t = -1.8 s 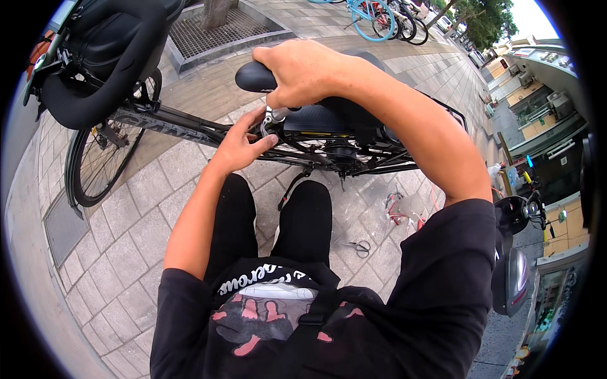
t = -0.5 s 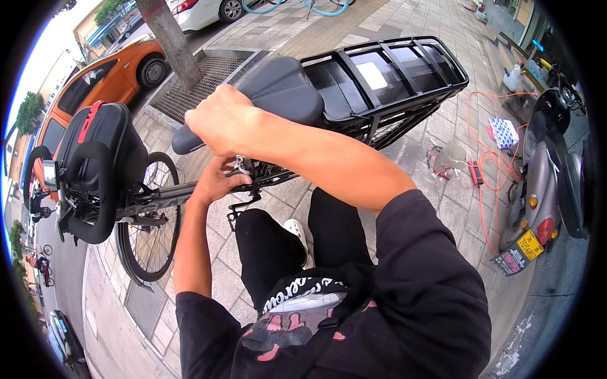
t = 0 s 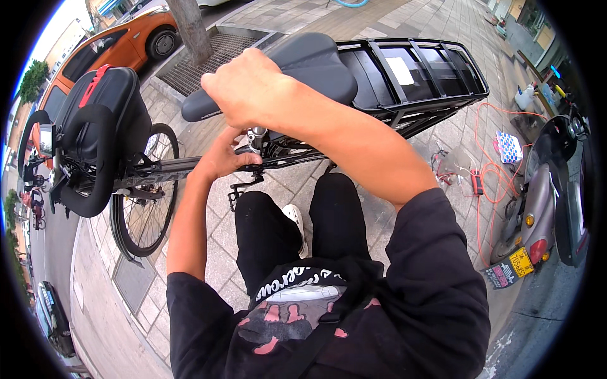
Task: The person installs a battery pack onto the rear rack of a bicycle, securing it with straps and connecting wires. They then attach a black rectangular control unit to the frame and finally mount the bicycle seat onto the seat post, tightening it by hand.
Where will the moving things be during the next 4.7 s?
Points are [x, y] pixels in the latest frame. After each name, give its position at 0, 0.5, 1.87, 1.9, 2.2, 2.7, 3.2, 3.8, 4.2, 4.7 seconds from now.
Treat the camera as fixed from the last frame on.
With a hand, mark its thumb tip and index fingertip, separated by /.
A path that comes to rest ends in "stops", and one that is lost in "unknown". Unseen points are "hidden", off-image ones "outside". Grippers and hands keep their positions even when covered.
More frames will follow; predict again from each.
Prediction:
black bicycle saddle with post: [289, 74] [288, 76] [304, 82] [306, 84] [289, 70] [279, 85] stops
left hand: [262, 162]/[251, 124] [267, 163]/[262, 114] [280, 143]/[263, 117] [282, 141]/[263, 115] [280, 141]/[255, 109] [260, 143]/[254, 123] [265, 138]/[258, 115] [281, 154]/[262, 117] [279, 149]/[255, 114] [219, 122]/[231, 122]
right hand: [236, 107]/[229, 90] [237, 107]/[230, 88] [236, 109]/[236, 102] [236, 105]/[236, 98] [241, 99]/[229, 87] [251, 160]/[251, 147] [275, 143]/[272, 115] [277, 141]/[272, 111] [280, 143]/[275, 120] [298, 169]/[300, 160]

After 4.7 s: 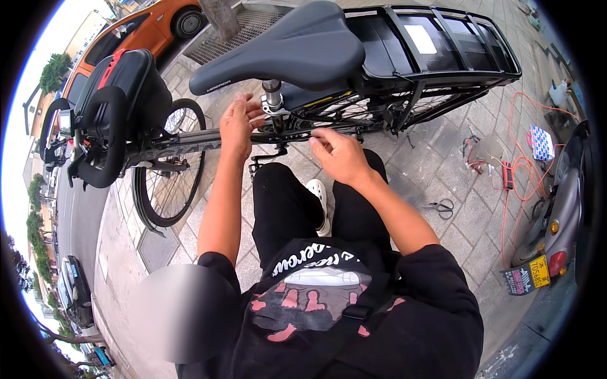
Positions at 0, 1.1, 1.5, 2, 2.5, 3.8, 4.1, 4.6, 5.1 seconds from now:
black bicycle saddle with post: [289, 52] [289, 56] [283, 51] [284, 51] [254, 61] [294, 79] [292, 81] [291, 76] [298, 63]
left hand: [235, 94]/[248, 94] [200, 46]/[204, 39] [185, 58]/[199, 52] [293, 100]/[270, 102] [291, 97]/[274, 101] [285, 106]/[277, 107] [280, 110]/[274, 120] [270, 124]/[262, 116] [278, 109]/[265, 104]
right hand: [314, 140]/[317, 131] [328, 44]/[315, 46] [323, 42]/[311, 44] [316, 65]/[312, 83] [264, 65]/[285, 42] [274, 73]/[263, 70] [271, 74]/[258, 71] [272, 75]/[263, 66] [267, 76]/[259, 55]

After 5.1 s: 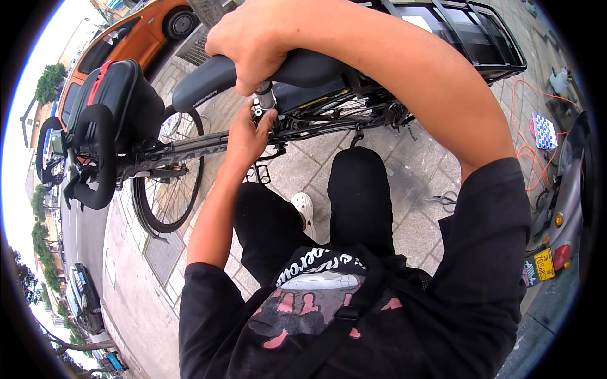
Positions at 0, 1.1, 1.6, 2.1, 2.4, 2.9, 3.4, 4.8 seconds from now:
black bicycle saddle with post: [285, 66] [282, 64] [275, 63] [263, 62] [259, 61] [260, 66] [281, 58] [281, 58]
left hand: [270, 113]/[256, 108] [268, 112]/[267, 107] [256, 103]/[266, 107] [246, 94]/[262, 96] [237, 89]/[268, 79] [225, 107]/[252, 92] [230, 91]/[259, 82] [251, 93]/[265, 85]
right hand: [252, 84]/[243, 61] [253, 80]/[247, 54] [253, 77]/[244, 49] [255, 80]/[246, 49] [247, 83]/[251, 47] [245, 84]/[250, 49] [220, 83]/[218, 50] [268, 158]/[273, 151]

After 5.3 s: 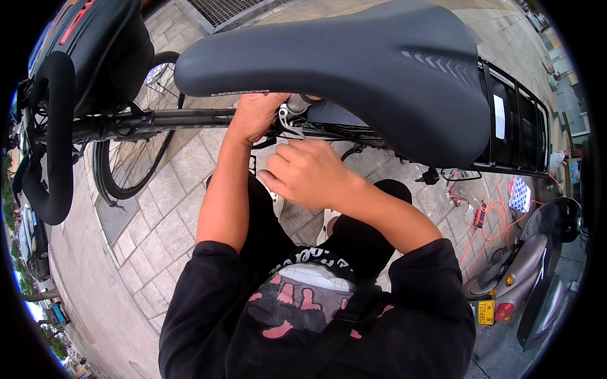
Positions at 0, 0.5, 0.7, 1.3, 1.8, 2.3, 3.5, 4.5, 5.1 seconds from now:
black bicycle saddle with post: [360, 71] [360, 71] [360, 71] [360, 71] [360, 71] [360, 71] [370, 53] [413, 82] [336, 50]
silver quick-release seat clamp: [288, 119] [284, 114] [284, 109] [279, 113] [279, 108] [278, 108] [294, 104] stops
left hand: [288, 87]/[291, 76] [301, 148]/[306, 86] [298, 146]/[303, 87] [304, 131]/[301, 95] [303, 125]/[300, 87] [302, 122]/[294, 89] outside outside outside
right hand: [268, 174]/[286, 170] [298, 132]/[298, 125] [294, 130]/[292, 127] [301, 124]/[289, 122] [301, 116]/[287, 117] [300, 115]/[284, 116] outside outside/[413, 2] outside

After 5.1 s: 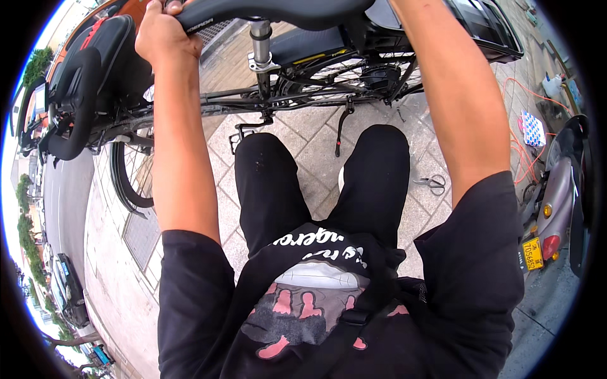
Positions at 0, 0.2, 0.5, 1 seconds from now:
black bicycle saddle with post: [280, 9] [303, 20] outside [205, 16]
left hand: [160, 2]/outside [156, 1]/outside [161, 10]/[171, 2] [271, 98]/[269, 92]

